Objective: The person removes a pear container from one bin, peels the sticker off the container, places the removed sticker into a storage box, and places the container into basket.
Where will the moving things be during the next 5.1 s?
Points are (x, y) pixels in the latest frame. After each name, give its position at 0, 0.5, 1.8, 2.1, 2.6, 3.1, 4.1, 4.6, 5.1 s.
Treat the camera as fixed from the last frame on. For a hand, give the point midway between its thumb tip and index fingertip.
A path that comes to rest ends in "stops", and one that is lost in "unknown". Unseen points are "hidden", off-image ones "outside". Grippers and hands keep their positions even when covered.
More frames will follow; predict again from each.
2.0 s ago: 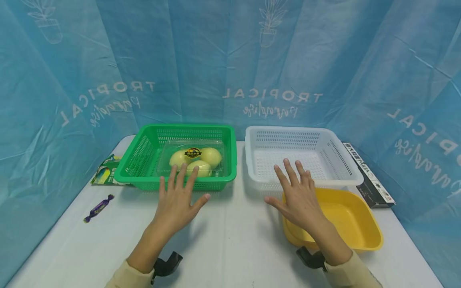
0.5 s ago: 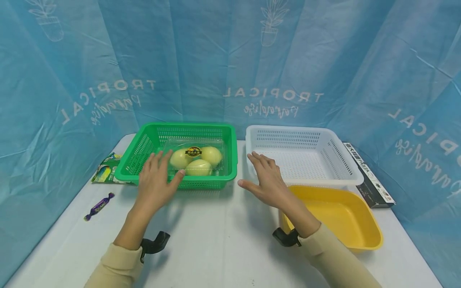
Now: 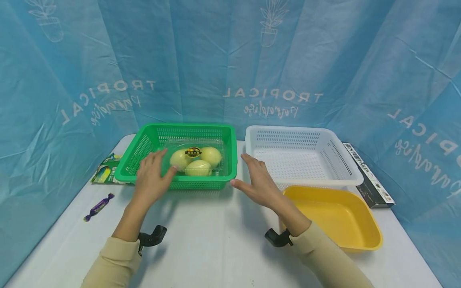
left hand: (168, 156) (164, 153) (163, 147) (164, 147) (165, 147) (164, 146) (165, 147) (167, 147) (170, 149)

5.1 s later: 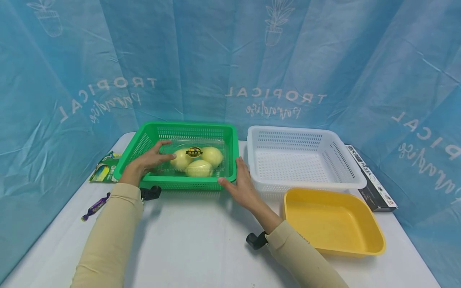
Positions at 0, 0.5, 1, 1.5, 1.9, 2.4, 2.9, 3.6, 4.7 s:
clear plastic container of pears: (193, 158) (193, 158) (193, 158) (193, 158) (193, 156) (194, 154) (194, 154) (187, 151) (175, 145)
black and gold sticker: (194, 152) (194, 152) (194, 151) (195, 150) (197, 148) (198, 147) (199, 147) (192, 144) (176, 133)
left hand: (170, 148) (171, 149) (170, 149) (170, 147) (169, 144) (171, 140) (169, 138) (161, 135) (136, 128)

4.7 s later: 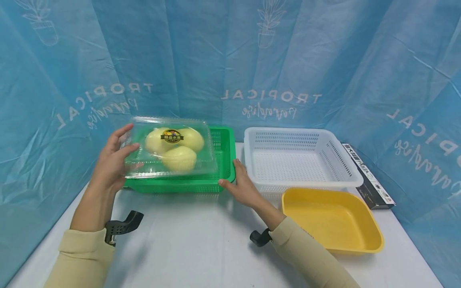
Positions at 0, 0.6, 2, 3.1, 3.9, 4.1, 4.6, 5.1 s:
clear plastic container of pears: (171, 148) (170, 160) (174, 222) (179, 241) (191, 239) (194, 236) (201, 236) (204, 235)
black and gold sticker: (171, 136) (171, 146) (175, 209) (179, 225) (192, 225) (195, 223) (200, 224) (203, 224)
left hand: (132, 132) (124, 146) (124, 209) (137, 224) (153, 223) (155, 221) (162, 222) (166, 222)

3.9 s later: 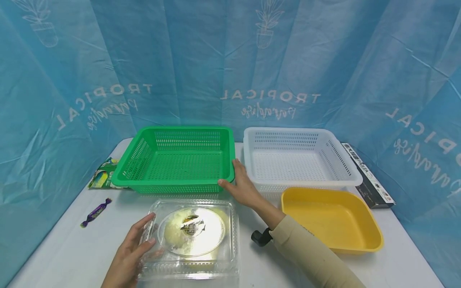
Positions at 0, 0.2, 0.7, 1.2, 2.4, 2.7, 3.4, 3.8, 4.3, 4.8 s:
clear plastic container of pears: (190, 239) (194, 236) (201, 235) (204, 235) (210, 236) stops
black and gold sticker: (192, 225) (194, 223) (199, 223) (203, 223) (209, 224) stops
left hand: (152, 223) (154, 221) (161, 222) (166, 221) (174, 221) unknown

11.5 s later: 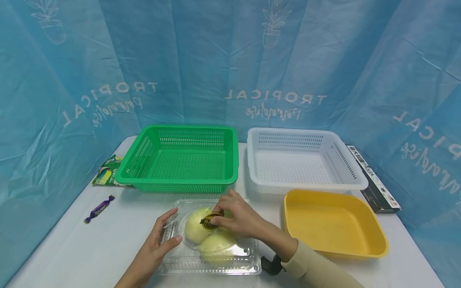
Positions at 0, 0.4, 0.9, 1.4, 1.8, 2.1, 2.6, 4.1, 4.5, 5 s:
black and gold sticker: (210, 222) (214, 218) (228, 213) (250, 205) (270, 201) (281, 200) (304, 202) (324, 216) (322, 219) (321, 224)
right hand: (208, 221) (211, 217) (225, 212) (245, 204) (265, 200) (277, 199) (300, 202) (318, 214) (316, 218) (314, 223)

